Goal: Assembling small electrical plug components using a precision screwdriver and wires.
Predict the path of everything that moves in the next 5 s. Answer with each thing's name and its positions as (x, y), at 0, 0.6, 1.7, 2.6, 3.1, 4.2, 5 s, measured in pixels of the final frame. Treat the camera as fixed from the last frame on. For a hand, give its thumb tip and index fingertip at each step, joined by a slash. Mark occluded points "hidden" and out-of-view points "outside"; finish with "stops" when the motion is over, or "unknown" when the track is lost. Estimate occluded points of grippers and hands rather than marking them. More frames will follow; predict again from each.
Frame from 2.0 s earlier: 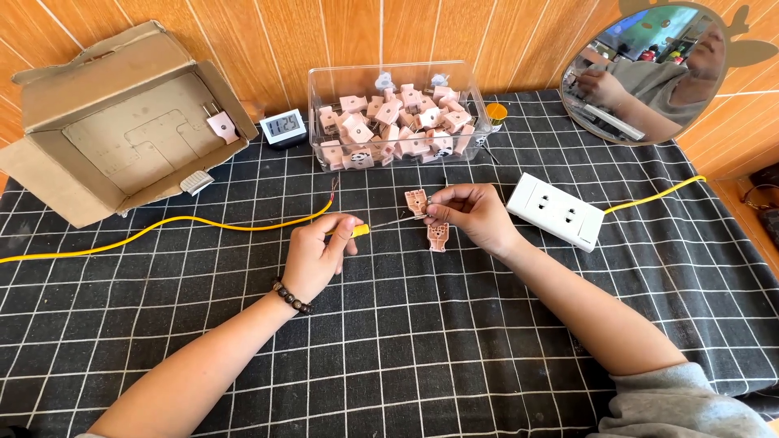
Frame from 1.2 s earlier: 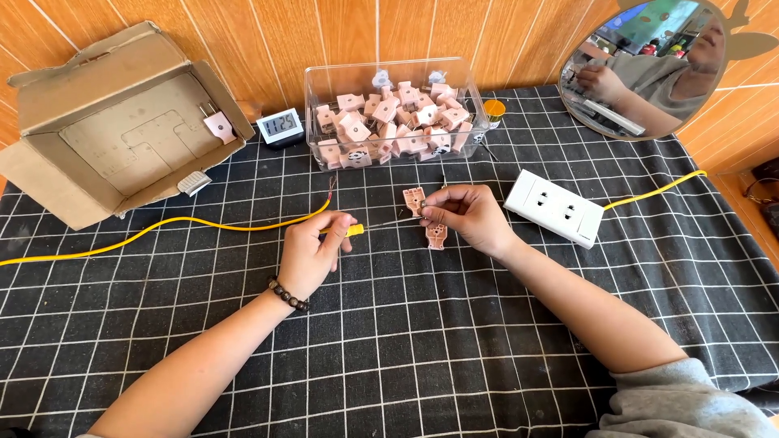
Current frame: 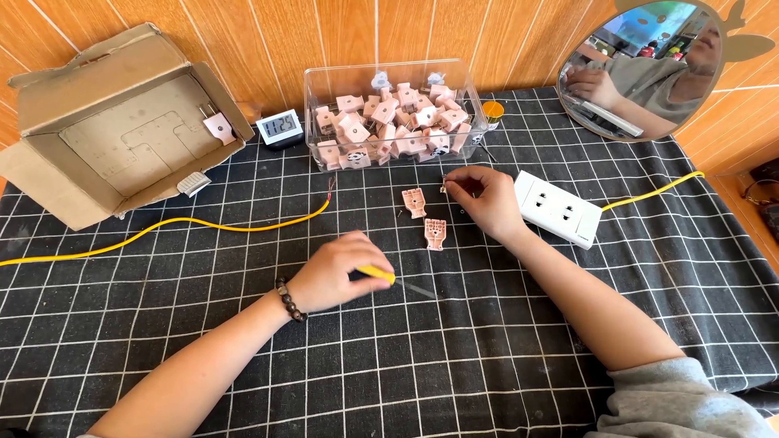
yellow and blue screwdriver: (391, 279) (393, 288) (393, 287) (390, 274) (379, 246) (362, 224) (364, 230)
small metal plug pin: hidden hidden hidden (428, 190) (428, 185) (418, 202) (422, 205)
left hand: (387, 282)/(391, 274) (388, 293)/(387, 285) (386, 292)/(386, 278) (384, 277)/(383, 270) (375, 254)/(377, 247) (357, 228)/(364, 218) (356, 233)/(369, 222)
right hand: (447, 184)/(448, 176) (452, 189)/(437, 173) (453, 199)/(437, 188) (435, 204)/(432, 198) (439, 196)/(430, 185) (425, 203)/(419, 197) (426, 205)/(424, 205)

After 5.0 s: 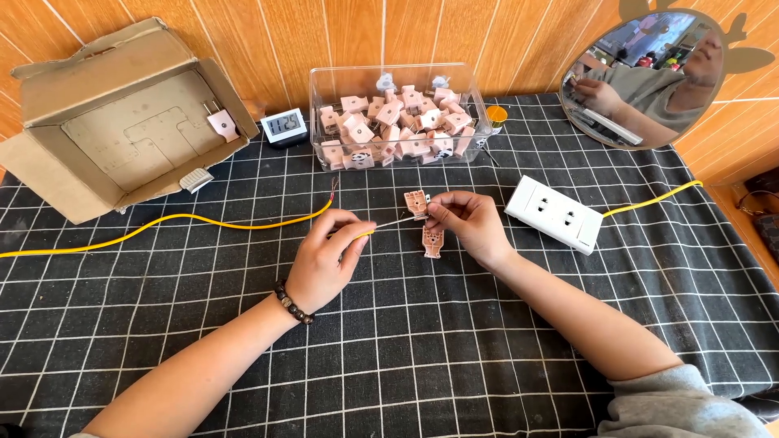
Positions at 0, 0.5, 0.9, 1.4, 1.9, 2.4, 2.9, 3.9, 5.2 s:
yellow and blue screwdriver: (370, 230) (368, 226) (367, 229) (370, 224) (406, 292) (406, 298) (406, 298) (406, 298) (371, 228)
yellow cable with stripped end: (172, 217) (172, 217) (172, 217) (172, 217) (172, 217) (175, 216) (221, 248) (228, 240) (243, 251)
small metal plug pin: (427, 207) (430, 206) (430, 205) (433, 203) (445, 188) (433, 202) (415, 228) (412, 238) (429, 204)
left hand: (362, 233)/(375, 223) (354, 224)/(364, 218) (351, 223)/(361, 220) (364, 228)/(371, 212) (401, 293)/(404, 289) (324, 220)/(321, 213) (376, 250)/(382, 249) (376, 257)/(383, 257) (363, 234)/(371, 223)
right hand: (431, 207)/(428, 207) (433, 203)/(431, 201) (433, 203)/(430, 202) (436, 201)/(433, 200) (447, 189)/(443, 188) (435, 202)/(429, 197) (420, 222)/(414, 219) (415, 232)/(406, 232) (436, 197)/(430, 193)

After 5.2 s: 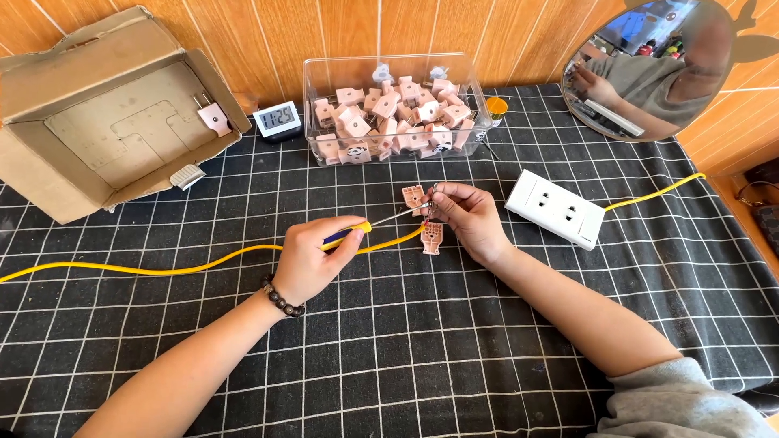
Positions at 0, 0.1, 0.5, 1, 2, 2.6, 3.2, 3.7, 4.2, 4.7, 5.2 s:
yellow and blue screwdriver: (368, 226) (368, 228) (374, 232) (371, 226) (367, 225) (294, 189) (333, 196) (348, 199) (326, 200) (360, 227) (354, 209)
yellow cable with stripped end: (234, 254) (234, 254) (235, 253) (235, 252) (229, 255) (215, 260) (211, 259) (207, 262) (194, 269) (214, 259) (221, 252)
small metal plug pin: (427, 201) (427, 201) (430, 201) (426, 204) (424, 207) (419, 209) (418, 208) (418, 210) (417, 211) (417, 212) (423, 208)
left hand: (359, 233)/(368, 221) (360, 232)/(367, 223) (365, 239)/(376, 227) (362, 233)/(373, 220) (362, 232)/(369, 218) (268, 157)/(269, 175) (330, 204)/(311, 207) (339, 211)/(333, 212) (312, 208)/(317, 204) (345, 236)/(352, 231) (340, 206)/(341, 205)
right hand: (435, 193)/(429, 189) (435, 195)/(429, 190) (437, 195)/(430, 192) (428, 198)/(424, 194) (427, 203)/(423, 199) (417, 209)/(414, 205) (418, 211)/(413, 206) (417, 211)/(413, 207) (418, 212)/(414, 208) (417, 212)/(413, 207) (428, 204)/(424, 199)

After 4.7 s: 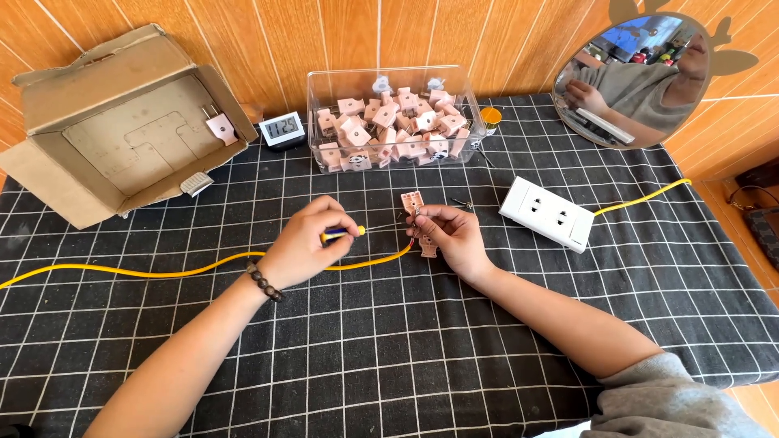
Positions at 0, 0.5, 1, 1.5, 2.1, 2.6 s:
yellow and blue screwdriver: (360, 230) (354, 213) (357, 224) stops
left hand: (346, 239)/(353, 234) (341, 210)/(342, 209) (346, 219)/(344, 223) (351, 220)/(355, 217) (348, 220)/(354, 218) (352, 224)/(360, 219)

